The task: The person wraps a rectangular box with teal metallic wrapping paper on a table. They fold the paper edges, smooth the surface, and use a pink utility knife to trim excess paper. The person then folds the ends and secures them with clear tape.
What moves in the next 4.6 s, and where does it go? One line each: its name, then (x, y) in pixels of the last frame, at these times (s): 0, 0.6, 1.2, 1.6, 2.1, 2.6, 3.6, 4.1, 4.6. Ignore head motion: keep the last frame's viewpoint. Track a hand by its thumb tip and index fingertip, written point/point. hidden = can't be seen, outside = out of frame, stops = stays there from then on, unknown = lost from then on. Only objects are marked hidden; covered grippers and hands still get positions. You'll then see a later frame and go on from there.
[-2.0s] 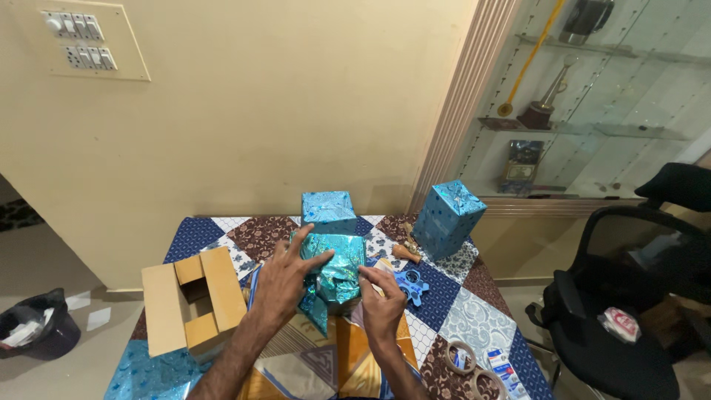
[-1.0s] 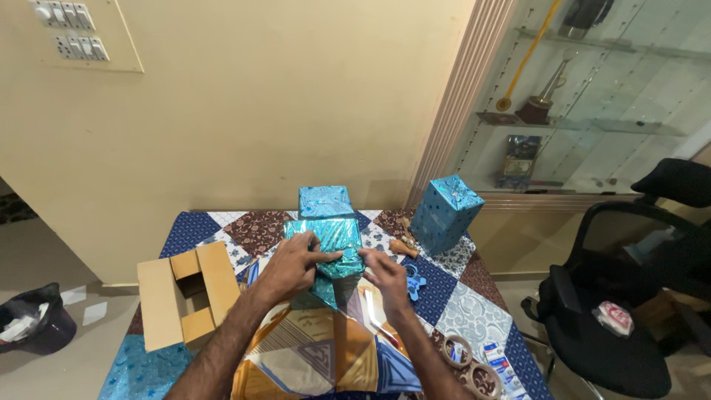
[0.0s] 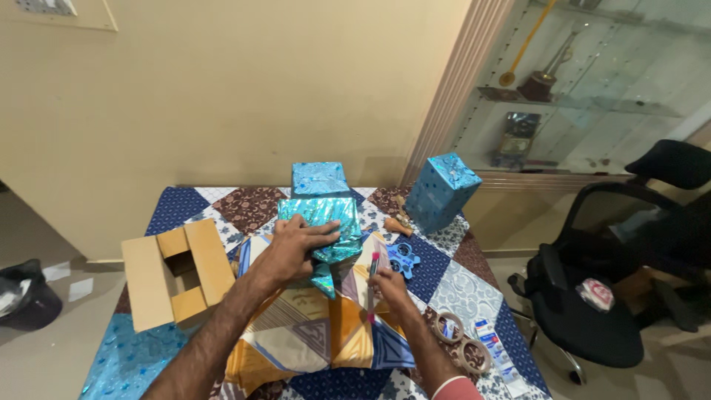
pink utility knife: (375, 264) (379, 224) (377, 225) (376, 225) (369, 225) (360, 228) (364, 222) (363, 204) (364, 204)
left hand: (307, 259)/(338, 237) (304, 265)/(335, 243) (324, 225)/(331, 224) (339, 239)/(336, 227) (332, 245)/(348, 230) (334, 242)/(343, 221) (338, 235)/(337, 210) (309, 212)/(308, 200) (287, 227)/(276, 224)
right hand: (369, 280)/(366, 275) (363, 231)/(369, 240) (355, 232)/(362, 242) (351, 236)/(359, 241) (374, 218)/(365, 241) (360, 229)/(362, 231) (370, 219)/(359, 224) (341, 227)/(353, 216) (343, 223)/(355, 214)

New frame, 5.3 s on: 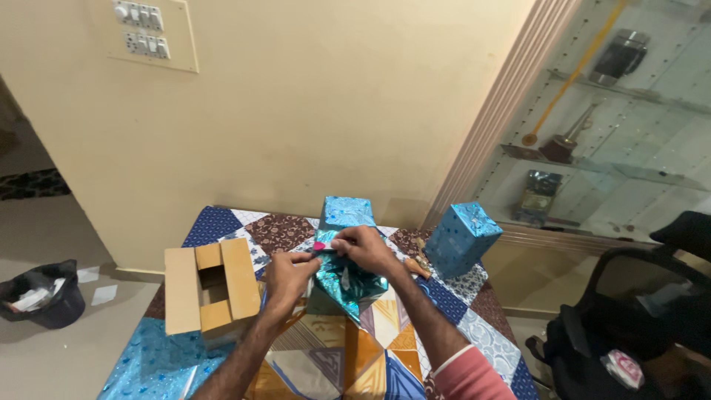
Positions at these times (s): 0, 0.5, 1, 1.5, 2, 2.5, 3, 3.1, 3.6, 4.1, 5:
pink utility knife: (329, 246) (330, 250) (328, 245) (327, 246) (334, 239) (373, 263) (370, 277) (375, 270) (369, 270) (375, 272) (388, 308)
left hand: (319, 261)/(311, 258) (317, 262)/(312, 255) (318, 257)/(311, 252) (317, 258)/(311, 253) (318, 257)/(313, 253) (319, 267)/(328, 260) (326, 299)/(343, 280) (326, 307)/(345, 275) (344, 303)/(349, 287) (368, 304)/(371, 295) (347, 312)/(358, 295)
right hand: (333, 244)/(334, 247) (331, 250)/(340, 243) (328, 247)/(335, 218) (328, 249)/(333, 225) (337, 249)/(342, 239) (363, 272)/(362, 263) (377, 284)/(363, 275) (373, 271)/(364, 265) (364, 278)/(360, 269) (373, 284)/(361, 270) (365, 330)/(366, 303)

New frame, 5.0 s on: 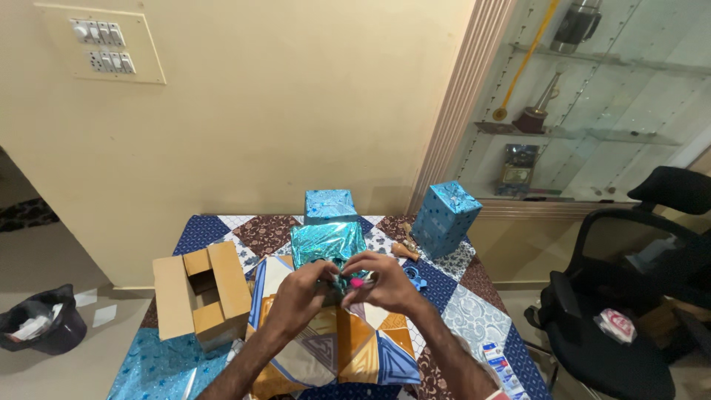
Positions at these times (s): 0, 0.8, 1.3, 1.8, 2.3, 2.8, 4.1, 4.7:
box wrapped in teal metallic paper: (328, 260) (329, 264) (328, 266) (329, 268) (329, 273) (327, 273) (337, 274) (334, 274)
pink utility knife: (364, 281) (361, 266) (353, 262) (356, 262) (356, 268) (355, 276) (362, 312) (346, 311)
left hand: (326, 290)/(335, 272) (328, 284)/(338, 269) (334, 288)/(342, 273) (334, 309)/(331, 291) (337, 287)/(333, 276) (337, 272)/(329, 268) (339, 265)/(326, 267) (340, 267)/(324, 268)
right hand: (345, 304)/(343, 279) (348, 273)/(345, 261) (349, 274)/(341, 259) (344, 274)/(344, 262) (354, 278)/(344, 264) (338, 293)/(346, 277) (340, 302)/(348, 307) (341, 311)/(340, 303)

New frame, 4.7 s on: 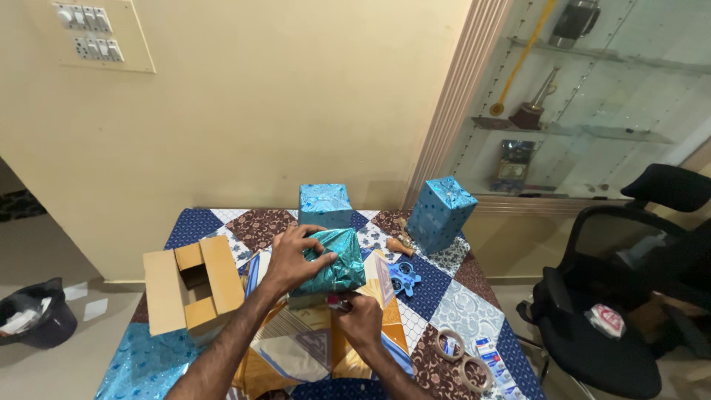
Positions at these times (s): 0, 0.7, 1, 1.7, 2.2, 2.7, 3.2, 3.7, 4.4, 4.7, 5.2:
box wrapped in teal metallic paper: (328, 267) (330, 262) (315, 291) (310, 306) (313, 310) (311, 303) (316, 307) (316, 308) (316, 306) stops
pink utility knife: (339, 303) (364, 287) (360, 271) (338, 267) (329, 284) (327, 283) (319, 294) (317, 296) (316, 296) (314, 297) (328, 288)
left hand: (333, 259)/(317, 260) (338, 244)/(322, 224) (309, 235)/(301, 225) (256, 264)/(273, 269) (254, 270)/(257, 278) (302, 297)/(304, 288) (303, 339)/(304, 285) (292, 338)/(303, 288) (294, 335)/(304, 288) (298, 335)/(306, 290) (297, 337)/(308, 284)
right hand: (334, 303)/(334, 296) (350, 288)/(351, 279) (346, 275)/(347, 273) (319, 270)/(330, 270) (325, 296)/(331, 286) (321, 296)/(329, 288) (317, 293)/(317, 291) (315, 296)/(316, 291) (312, 298)/(314, 262) (311, 300)/(303, 265) (331, 297)/(326, 287)

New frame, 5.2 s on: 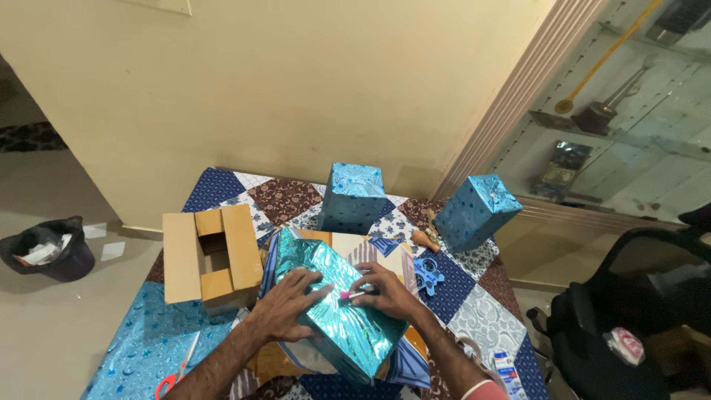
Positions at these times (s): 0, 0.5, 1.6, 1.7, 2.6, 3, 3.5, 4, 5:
pink utility knife: (353, 294) (358, 275) (349, 288) (349, 289) (347, 292) (347, 292) (346, 295) (345, 296) (380, 269)
left hand: (313, 341)/(331, 287) (334, 304)/(334, 284) (336, 289)/(334, 279) (336, 290)/(334, 272) (336, 291)/(326, 254) (336, 290)/(325, 253) (336, 292)/(326, 253) (336, 289)/(326, 251) (319, 268)/(312, 248)
right hand: (355, 305)/(351, 292) (355, 284)/(349, 274) (349, 288)/(358, 280) (349, 289)/(358, 274) (347, 291)/(358, 287) (348, 298)/(355, 293) (346, 302)/(354, 277) (343, 300)/(355, 271) (377, 278)/(381, 270)

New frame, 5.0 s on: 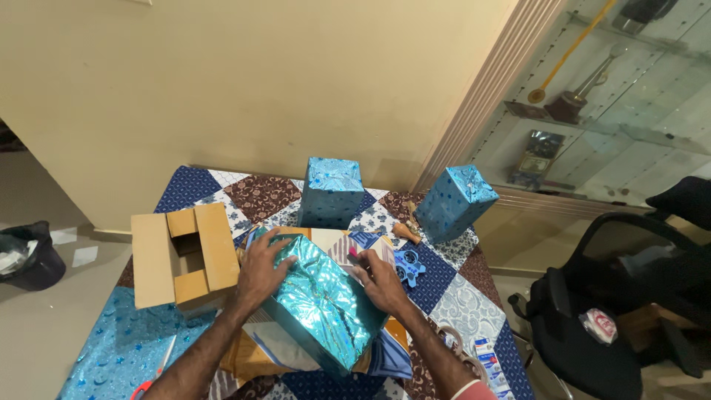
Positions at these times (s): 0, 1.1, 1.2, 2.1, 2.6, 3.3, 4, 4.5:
box wrapped in teal metallic paper: (323, 302) (333, 288) (332, 288) (334, 291) (334, 290) (335, 289) (326, 291) (325, 289)
pink utility knife: (358, 259) (348, 294) (354, 285) (336, 295) (334, 297) (358, 294) (358, 275) (332, 275)
left hand: (297, 261)/(289, 241) (294, 291)/(272, 274) (295, 289)/(273, 274) (293, 291)/(272, 277) (295, 289)/(275, 278) (297, 284)/(261, 269) (324, 296)/(326, 285) (322, 295)/(320, 283)
right hand: (354, 268)/(358, 259) (349, 306)/(344, 288) (347, 304)/(345, 285) (331, 312)/(331, 286) (311, 340)/(330, 288) (354, 301)/(368, 276) (352, 280)/(350, 276) (329, 282)/(324, 264)

